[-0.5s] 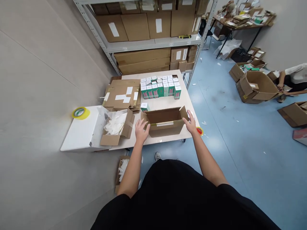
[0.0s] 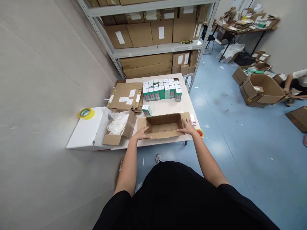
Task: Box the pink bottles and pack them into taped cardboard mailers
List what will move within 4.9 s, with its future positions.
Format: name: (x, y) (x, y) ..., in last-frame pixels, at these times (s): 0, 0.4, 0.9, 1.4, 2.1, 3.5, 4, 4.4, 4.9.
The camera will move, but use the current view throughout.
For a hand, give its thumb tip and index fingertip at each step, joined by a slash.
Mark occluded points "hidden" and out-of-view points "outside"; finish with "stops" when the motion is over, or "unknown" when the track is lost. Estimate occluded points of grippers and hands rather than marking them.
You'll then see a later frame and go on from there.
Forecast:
brown cardboard mailer box: (164, 126) (164, 125) (165, 126) (166, 126) (156, 127) (144, 127) (144, 128) (152, 126) (161, 122)
small white plastic packet: hidden hidden hidden hidden hidden hidden (127, 117) (148, 119) (165, 127)
left hand: (152, 136)/(149, 128) (155, 136)/(152, 134) (155, 136)/(152, 135) (155, 137)/(153, 134) (148, 140)/(146, 135) (134, 142)/(133, 139) (135, 142)/(133, 139) (142, 139)/(140, 137) (149, 134)/(147, 133)
right hand: (177, 130)/(182, 119) (174, 131)/(178, 121) (169, 120)/(168, 113) (170, 120)/(168, 114) (144, 118)/(144, 110) (124, 121)/(123, 121) (124, 114)/(122, 113) (148, 116)/(146, 115) (165, 123)/(164, 118)

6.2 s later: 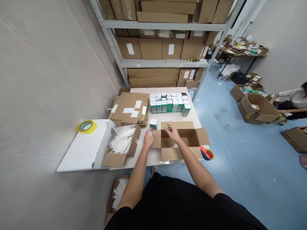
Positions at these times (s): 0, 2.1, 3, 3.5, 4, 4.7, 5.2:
brown cardboard mailer box: (180, 140) (180, 140) (181, 144) (183, 146) (156, 166) (138, 175) (138, 166)
green and white product carton: (153, 125) (162, 120) (182, 148) (182, 148) (157, 174) (137, 182) (139, 171)
left hand: (154, 133)/(152, 128) (152, 122)/(152, 119) (171, 153)/(167, 143) (170, 157)/(169, 156) (152, 179)/(152, 179) (136, 196)/(137, 198) (139, 187)/(138, 187)
right hand: (165, 129)/(166, 123) (172, 120)/(173, 116) (191, 137)/(191, 131) (181, 141)/(180, 134) (156, 149)/(153, 140) (128, 147)/(123, 143) (128, 146)/(122, 146)

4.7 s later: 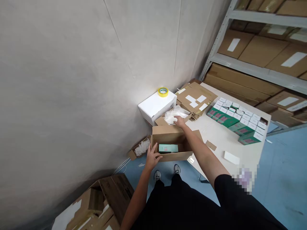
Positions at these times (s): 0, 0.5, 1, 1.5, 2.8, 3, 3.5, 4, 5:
brown cardboard mailer box: (171, 144) (174, 140) (174, 138) (174, 140) (217, 147) (217, 146) (215, 146) (215, 147) (215, 144)
green and white product carton: (168, 148) (172, 144) (172, 143) (170, 144) (210, 146) (208, 145) (208, 145) (208, 145) hidden
small white plastic packet: hidden hidden (169, 115) (178, 111) (209, 144) (208, 144) (208, 144) (208, 144) hidden
left hand: (161, 155)/(160, 157) (165, 152)/(165, 152) (166, 152)/(165, 152) (165, 151)/(165, 152) (201, 145)/(200, 145) (201, 144)/(200, 144) (194, 129)/(192, 126) (194, 150)/(200, 136) (200, 136)/(201, 130)
right hand: (174, 122)/(173, 117) (173, 121)/(169, 118) (172, 117)/(170, 117) (178, 115)/(176, 116) (237, 165)/(241, 158) (238, 162)/(241, 156) (246, 167)/(256, 166) (245, 171)/(252, 171) (234, 162)/(241, 165)

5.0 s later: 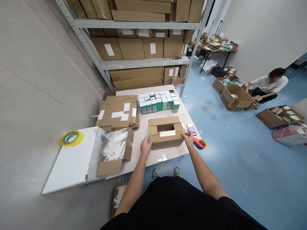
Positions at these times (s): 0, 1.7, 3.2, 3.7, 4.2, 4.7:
brown cardboard mailer box: (166, 132) (164, 136) (170, 136) stops
orange and blue tape dispenser: (200, 144) hidden (177, 131) stops
left hand: (153, 139)/(150, 134) (153, 132)/(150, 133) (156, 132)/(152, 128) (179, 124)/(177, 125) (179, 125)/(177, 125) (176, 123)/(176, 125)

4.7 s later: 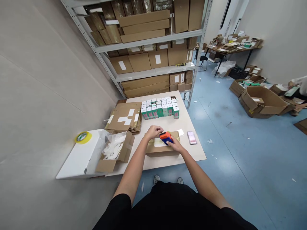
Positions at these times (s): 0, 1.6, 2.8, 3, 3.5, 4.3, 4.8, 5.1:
brown cardboard mailer box: (163, 144) (163, 144) (163, 144) (163, 144) (168, 142) (161, 140) (144, 143) (137, 145)
orange and blue tape dispenser: (166, 137) (162, 139) (158, 139) (158, 139) (177, 137) (189, 137) (146, 136) (134, 138)
right hand: (167, 142)/(166, 136) (162, 140)/(167, 139) (157, 138)/(163, 138) (156, 140)/(162, 137) (175, 138)/(180, 135) (188, 137)/(194, 138) (145, 135)/(152, 136) (132, 137)/(140, 136)

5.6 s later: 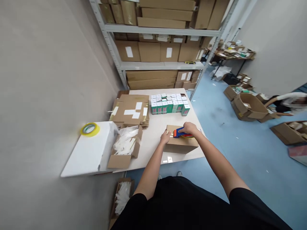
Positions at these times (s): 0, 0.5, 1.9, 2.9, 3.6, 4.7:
brown cardboard mailer box: (181, 139) (189, 136) hidden (184, 139) (178, 138) (164, 140)
orange and blue tape dispenser: (180, 133) (204, 133) (163, 132) (204, 137) (208, 138) (161, 133)
left hand: (170, 131)/(168, 129) (178, 129)/(175, 128) unknown
right hand: (178, 132)/(183, 130) (202, 133)/(208, 133) (160, 132)/(166, 130) (203, 137)/(209, 137) (208, 136)/(214, 139) (160, 132)/(165, 128)

